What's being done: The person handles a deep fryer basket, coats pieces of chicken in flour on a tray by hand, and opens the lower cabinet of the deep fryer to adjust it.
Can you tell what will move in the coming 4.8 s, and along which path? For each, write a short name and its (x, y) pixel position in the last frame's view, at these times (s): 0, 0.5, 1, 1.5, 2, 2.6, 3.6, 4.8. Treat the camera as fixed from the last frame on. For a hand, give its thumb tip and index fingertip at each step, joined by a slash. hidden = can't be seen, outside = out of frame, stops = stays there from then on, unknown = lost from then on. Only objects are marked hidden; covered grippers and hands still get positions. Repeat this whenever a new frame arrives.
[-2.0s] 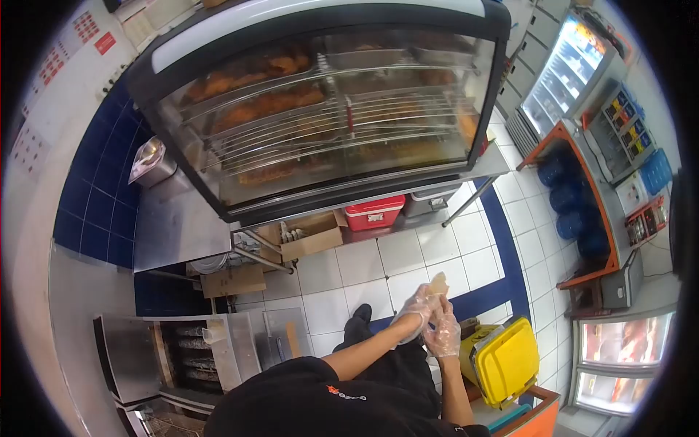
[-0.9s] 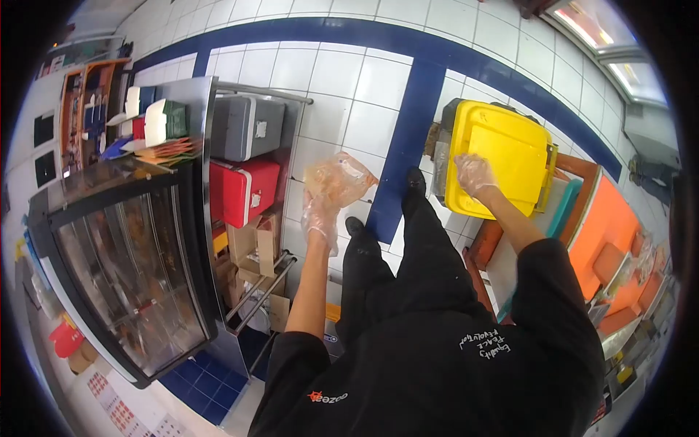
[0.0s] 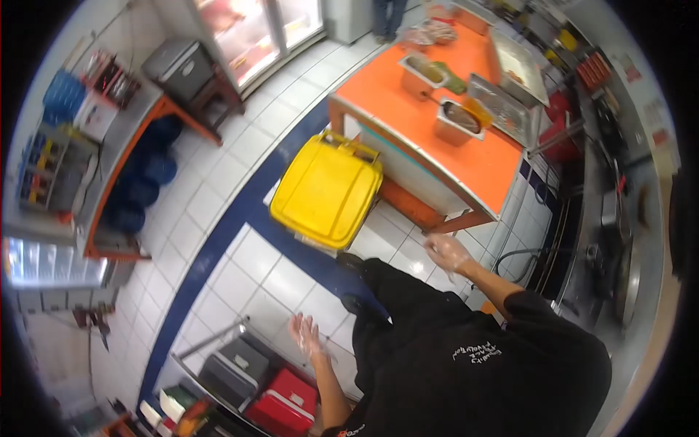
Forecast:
left hand: (302, 321)/(293, 317) (472, 248)/(460, 234) (577, 262)/(576, 254) (599, 200)/(597, 196) (603, 175)/(601, 174) (612, 204)/(611, 205) (593, 199)/(591, 206) (578, 286)/(569, 292)
right hand: (430, 251)/(430, 247) (528, 275)/(526, 272) (577, 286)/(575, 283) (592, 272)/(589, 271) (605, 241)/(603, 241) (608, 236)/(607, 235) (541, 119)/(538, 120) (516, 136)/(511, 132)

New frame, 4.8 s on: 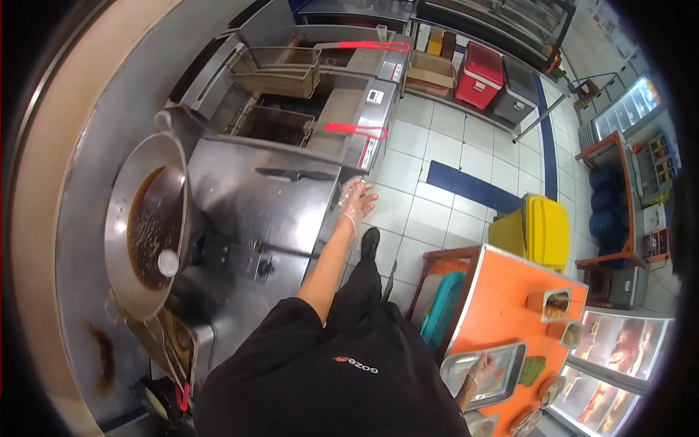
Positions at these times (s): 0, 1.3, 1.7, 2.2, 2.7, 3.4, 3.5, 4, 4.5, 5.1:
left hand: (364, 182)/(362, 180) (345, 114)/(349, 118) (355, 117)/(352, 123) (356, 125)/(354, 131) (369, 130)/(363, 131) (354, 120)/(351, 124) (353, 121)/(349, 125) stops
right hand: (485, 352)/(484, 356) (504, 168)/(503, 171) (503, 178)/(503, 181) (500, 164)/(502, 168) (502, 162)/(503, 166) (500, 167)/(500, 171) (500, 169)/(501, 172) (501, 177)/(500, 180) stops

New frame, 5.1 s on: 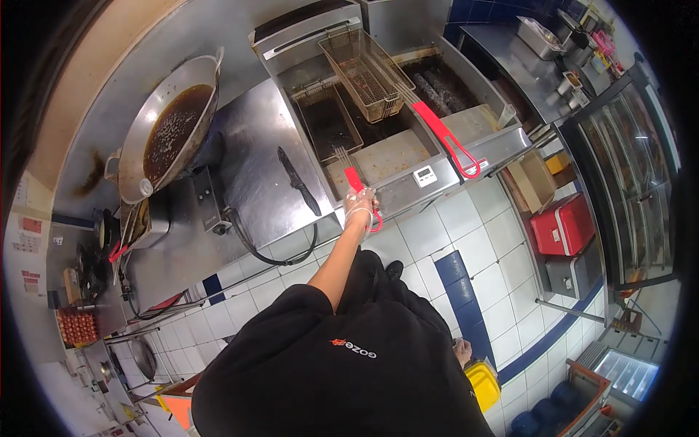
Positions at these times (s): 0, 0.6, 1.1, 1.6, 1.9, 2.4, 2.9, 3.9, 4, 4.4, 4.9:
left hand: (371, 190)/(366, 190) (370, 188)/(367, 190) (371, 188)/(366, 190) (370, 187)/(366, 189) (373, 190)/(366, 190) (368, 190)/(366, 192) (370, 188)/(367, 189) (374, 186)/(369, 189) (373, 186)/(369, 189) (372, 186)/(368, 188) (356, 187)/(366, 196)
right hand: (461, 339)/(459, 340) (459, 341)/(458, 341) (460, 328)/(460, 329) (464, 321)/(464, 319) (465, 328)/(465, 329) (462, 330)/(463, 332) (463, 332)/(463, 333) (463, 332)/(462, 334) (463, 332)/(462, 333) (463, 331)/(462, 332) (477, 304)/(475, 306)

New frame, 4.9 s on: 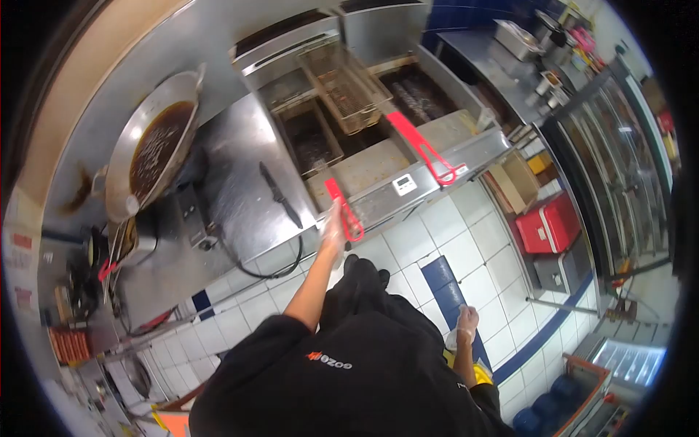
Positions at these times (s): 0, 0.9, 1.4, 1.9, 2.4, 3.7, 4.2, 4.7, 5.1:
steel fryer cabinet door: hidden hidden (375, 230) (363, 274) (345, 284) (326, 280) (326, 286) stops
left hand: (336, 199)/(346, 207) (416, 205)/(416, 203) (413, 210)/(413, 209) (381, 304)/(380, 311) (326, 320)/(330, 324) (319, 319)/(313, 326) stops
right hand: (464, 308)/(463, 310) (508, 282)/(508, 286) (525, 248)/(526, 250) (485, 237)/(485, 238) (398, 236)/(398, 238) (359, 211)/(358, 212) stops

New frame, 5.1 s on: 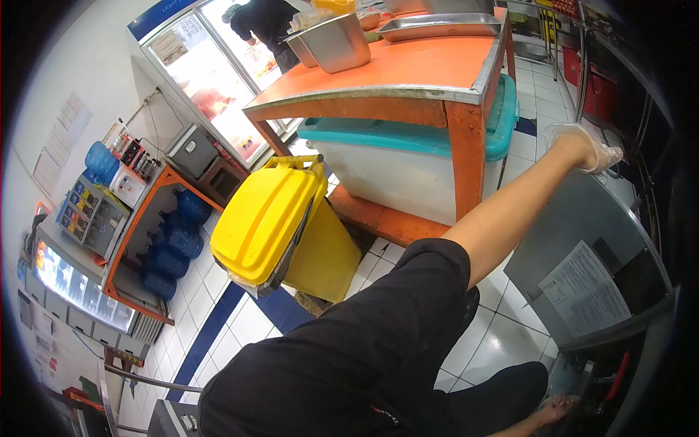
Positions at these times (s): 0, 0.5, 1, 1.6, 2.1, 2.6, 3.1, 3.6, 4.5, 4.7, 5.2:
steel fryer cabinet door: (588, 260) (587, 257) (585, 272) (567, 367) (577, 425) (577, 425) hidden hidden hidden hidden hidden
left hand: (618, 152)/(596, 150) (616, 152)/(594, 154) (615, 149)/(587, 173) (575, 367)/(542, 386) (426, 166)/(410, 244) outside/(566, 37) outside/(572, 21) (590, 77)/(593, 97) (613, 88)/(613, 107) (604, 100)/(602, 117) (616, 104)/(613, 126)
right hand: (564, 398)/(568, 397) (569, 400)/(572, 399) (552, 407)/(554, 401) outside unknown

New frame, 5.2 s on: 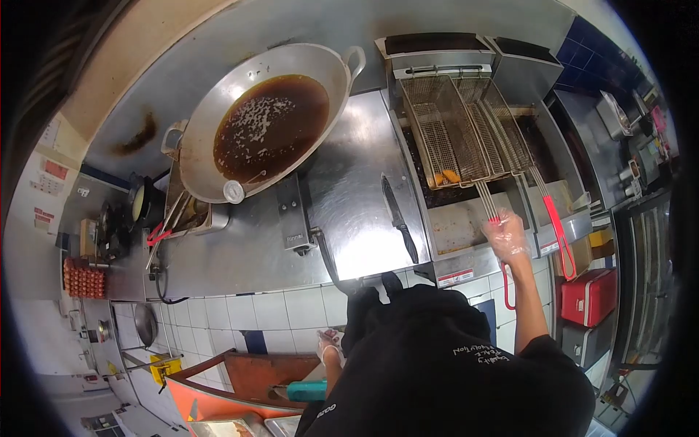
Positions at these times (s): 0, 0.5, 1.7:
wire fryer basket with red handle: (444, 134) (439, 138) (260, 241)
left hand: (316, 331)/(331, 330) (323, 336)/(338, 335) (248, 356)/(260, 354)
right hand: (488, 226)/(495, 227) (490, 215)/(497, 209) (236, 281)/(242, 283)

